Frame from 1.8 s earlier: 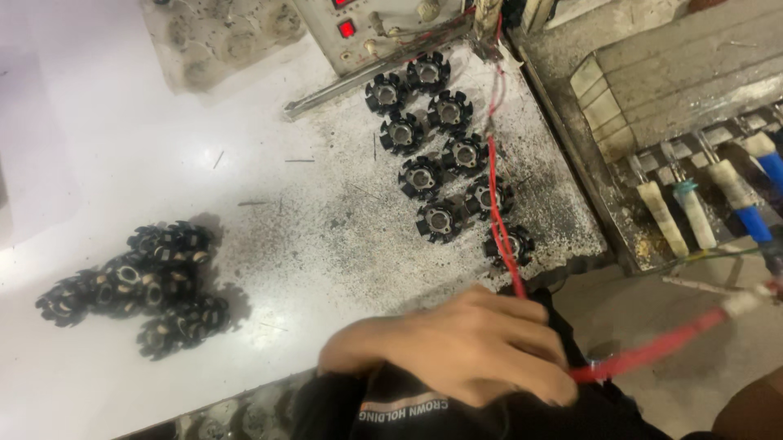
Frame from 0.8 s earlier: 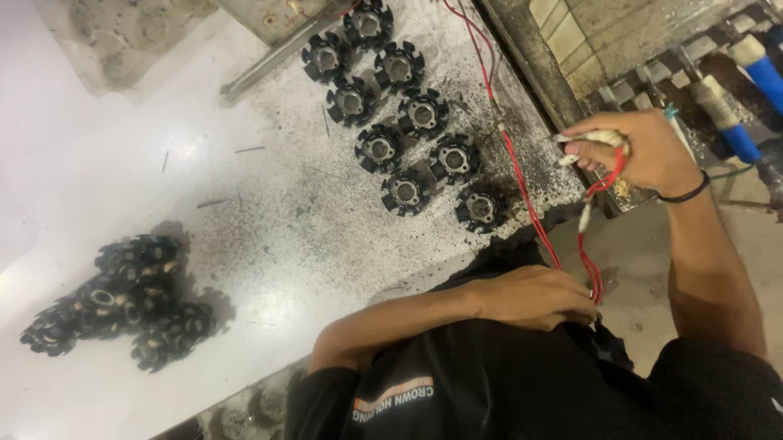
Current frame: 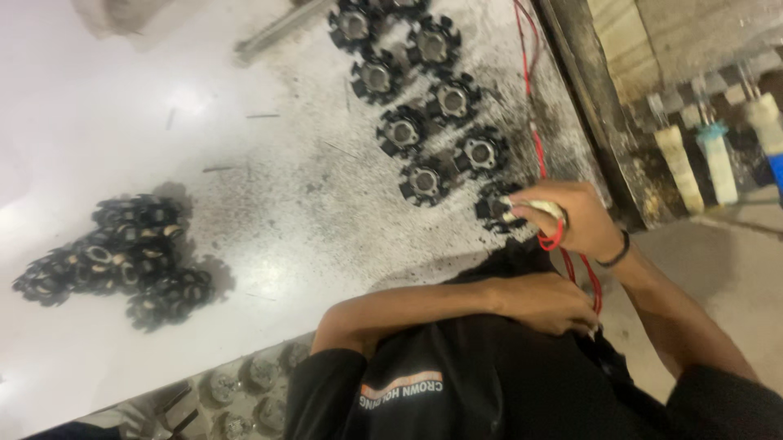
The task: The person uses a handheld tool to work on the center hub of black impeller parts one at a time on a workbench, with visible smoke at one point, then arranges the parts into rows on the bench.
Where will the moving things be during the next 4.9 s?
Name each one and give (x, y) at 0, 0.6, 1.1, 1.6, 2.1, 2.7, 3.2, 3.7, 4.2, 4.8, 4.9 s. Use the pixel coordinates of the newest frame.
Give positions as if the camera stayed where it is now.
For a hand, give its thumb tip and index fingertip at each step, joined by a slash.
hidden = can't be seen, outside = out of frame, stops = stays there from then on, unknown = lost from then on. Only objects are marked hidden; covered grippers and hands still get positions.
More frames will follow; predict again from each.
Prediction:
test probe with red cable: (541, 213) (527, 146) (525, 140) (505, 81) (481, 19) outside outside (407, 21) (419, 51) (451, 119) (472, 151)
left hand: (582, 333)/(582, 329) (589, 336)/(591, 331) (588, 330)/(592, 327) (582, 320)/(593, 320) (588, 309)/(609, 308) (593, 283)/(607, 280) (598, 280)/(611, 281) (596, 280)/(606, 277) (588, 301)/(611, 296) (584, 308)/(599, 307) (580, 307)/(597, 306)
right hand: (518, 211)/(514, 198) (503, 157)/(499, 139) (501, 154)/(496, 139) (485, 100)/(480, 83) (463, 37)/(462, 25) outside (387, 7)/outside (386, 39)/(382, 26) (405, 72)/(402, 60) (434, 139)/(427, 131) (450, 169)/(442, 158)

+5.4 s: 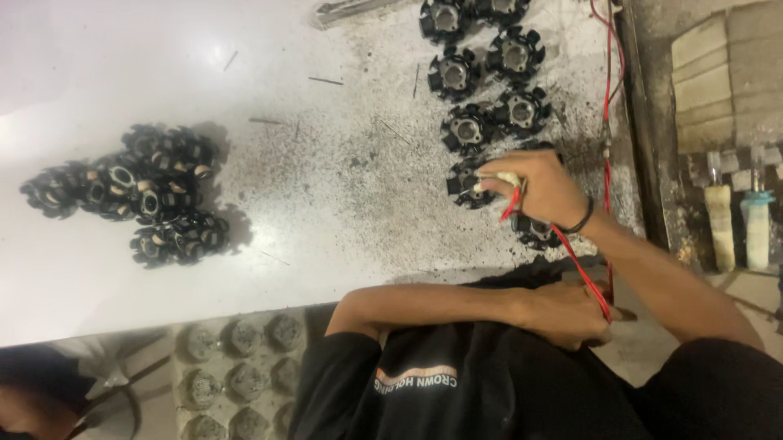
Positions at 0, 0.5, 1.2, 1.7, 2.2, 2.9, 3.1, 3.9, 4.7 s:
test probe with red cable: (505, 181) (610, 186) (591, 202) (704, 176) outside outside (771, 89) outside outside
thin solder wire: hidden hidden hidden (530, 228) (493, 230) (507, 244) (515, 250) (348, 262) (335, 208)
left hand: (579, 342)/(587, 342) (516, 228)/(513, 227) (542, 226)/(543, 212) (511, 233)/(520, 231) (481, 236)/(492, 229) (494, 247)/(505, 245) (496, 248)/(509, 241) (344, 288)/(347, 281) (322, 268)/(322, 263)
right hand: (487, 184)/(482, 168) (588, 172)/(593, 149) (588, 183)/(584, 161) unknown

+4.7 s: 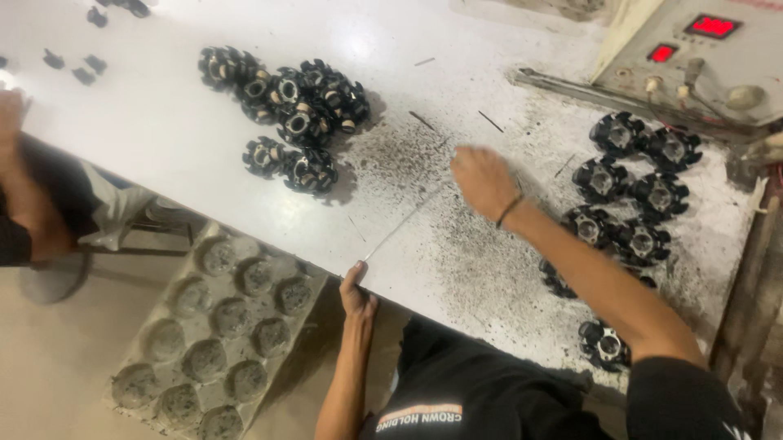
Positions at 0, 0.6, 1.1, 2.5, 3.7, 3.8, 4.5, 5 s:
black impeller part: (618, 134) (618, 134) (606, 135) (560, 146) (505, 144) stops
black impeller part: (601, 181) (601, 181) (601, 181) (601, 181) (497, 157) (493, 158) hidden hidden
black impeller part: (586, 229) (586, 229) (586, 229) (574, 226) (531, 183) (530, 183) (536, 186) (513, 186)
black impeller part: (563, 276) (563, 276) (563, 276) (563, 276) (526, 195) (525, 197) hidden hidden
black impeller part: (673, 149) (673, 149) (673, 149) (673, 149) (673, 149) (673, 149) (655, 183) (657, 186)
black impeller part: (641, 242) (641, 242) (641, 242) (641, 242) (641, 242) (641, 242) (641, 242) (655, 274)
left hand: (359, 261)/(359, 258) (352, 266)/(351, 261) (342, 269)/(281, 265) outside (516, 167)/(499, 148) (519, 169)/(498, 146) (562, 201)/(569, 154) (613, 214)/(633, 184)
right hand: (457, 181)/(454, 171) (514, 171)/(535, 143) (573, 141)/(600, 142) (536, 243)/(559, 208) (508, 214)/(529, 159) (539, 185)/(560, 147) (592, 205)/(636, 187) (596, 277)/(624, 274)

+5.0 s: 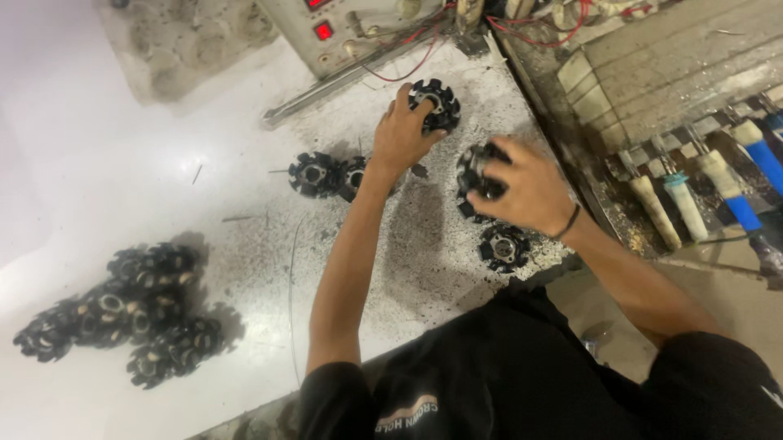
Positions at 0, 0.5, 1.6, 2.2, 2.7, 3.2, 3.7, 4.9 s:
black impeller part: (313, 175) (313, 175) (299, 170) outside stops
black impeller part: (360, 180) (360, 180) (362, 170) (108, 203) hidden hidden hidden hidden
black impeller part: (432, 105) (390, 128) (358, 129) (96, 152) hidden hidden hidden hidden
black impeller part: (433, 119) (394, 141) hidden hidden hidden hidden hidden hidden
black impeller part: (486, 169) (486, 190) (401, 155) (132, 169) hidden hidden hidden hidden
black impeller part: (504, 248) (504, 248) (410, 167) (153, 177) hidden hidden hidden hidden
stack of black impeller parts: (157, 269) (157, 269) (157, 269) (157, 269) (226, 233) (351, 195) stops
black impeller part: hidden hidden hidden hidden (209, 229) (343, 176) stops
stack of black impeller parts: (192, 342) (192, 342) (192, 342) (192, 342) (192, 342) (202, 331) (277, 263) (277, 263)
stack of black impeller parts: (149, 315) (149, 315) (149, 315) (149, 315) (149, 315) (156, 310) (273, 194) (273, 194)
stack of black impeller parts: (113, 307) (113, 307) (113, 307) (113, 307) (113, 307) (113, 307) (108, 302) (241, 226)
stack of black impeller parts: (88, 324) (88, 324) (88, 324) (88, 324) (88, 324) (88, 324) (88, 324) (200, 282)
stack of black impeller parts: (47, 334) (47, 334) (47, 334) (47, 334) (47, 334) (47, 334) (47, 334) (148, 269)
left hand: (443, 137)/(432, 105) (405, 150)/(385, 125) (374, 188)/(333, 145) (173, 219)/(107, 211) (251, 225)/(223, 207) (197, 270)/(146, 281) (207, 219)/(161, 214) (180, 262)/(134, 258)
right hand: (467, 198)/(483, 175) (470, 235)/(489, 206) (418, 183)/(396, 145) (190, 200)/(148, 155) (313, 200)/(272, 166) (387, 149)/(363, 112) (480, 99)/(472, 68) (505, 135)/(480, 94)

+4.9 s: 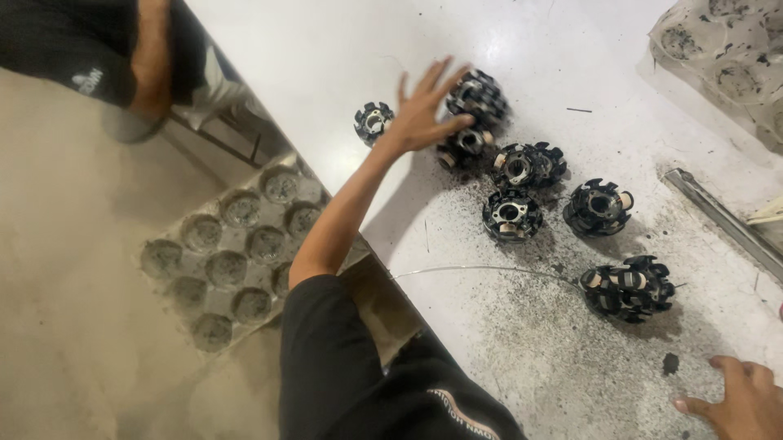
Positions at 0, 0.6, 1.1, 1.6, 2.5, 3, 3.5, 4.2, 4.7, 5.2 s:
black impeller part: (648, 285) (648, 285) (648, 285) (648, 285) (705, 356) (684, 344) (684, 344) (685, 343) (770, 325) (731, 328)
black impeller part: (510, 211) (510, 211) (522, 217) (584, 378) (610, 385) (609, 396) (609, 396) (609, 395) (690, 346) (669, 346)
stack of black impeller parts: (466, 147) (495, 173) (497, 181) stops
stack of black impeller parts: (477, 98) (534, 123) stops
black impeller part: (374, 122) (451, 156) (461, 158) stops
left hand: (464, 109)/(453, 61) (506, 166)/(486, 111) (521, 238)/(511, 204) (547, 380)/(576, 372) (586, 407)/(606, 390) (730, 292)/(767, 292) (769, 260)/outside (677, 317)/(707, 303) (734, 335)/(764, 319) (706, 334)/(726, 316)
right hand: (674, 403)/(715, 364) (715, 386)/(755, 356) unknown

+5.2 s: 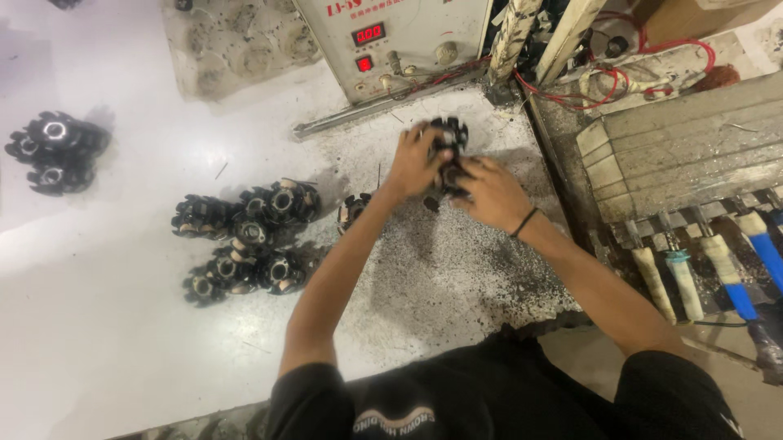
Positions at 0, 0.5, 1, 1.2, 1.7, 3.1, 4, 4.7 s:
black impeller part: (445, 137) (443, 202) (452, 213) (446, 207) (405, 149) (387, 147) stops
black impeller part: (455, 177) (454, 232) (465, 244) (458, 239) (423, 173) (414, 172) stops
left hand: (451, 150)/(444, 132) (471, 229)/(443, 202) (485, 265)/(454, 211) (479, 254)/(444, 210) (454, 175)/(406, 141) (502, 212)/(503, 181) (504, 283)/(487, 225) (413, 237)/(418, 242)
right hand: (452, 204)/(456, 182) (460, 123)/(471, 117) (388, 139)/(380, 113) (480, 132)/(484, 123) (505, 181)/(496, 164) (520, 212)/(535, 175) (513, 266)/(512, 231) (501, 272)/(492, 252)

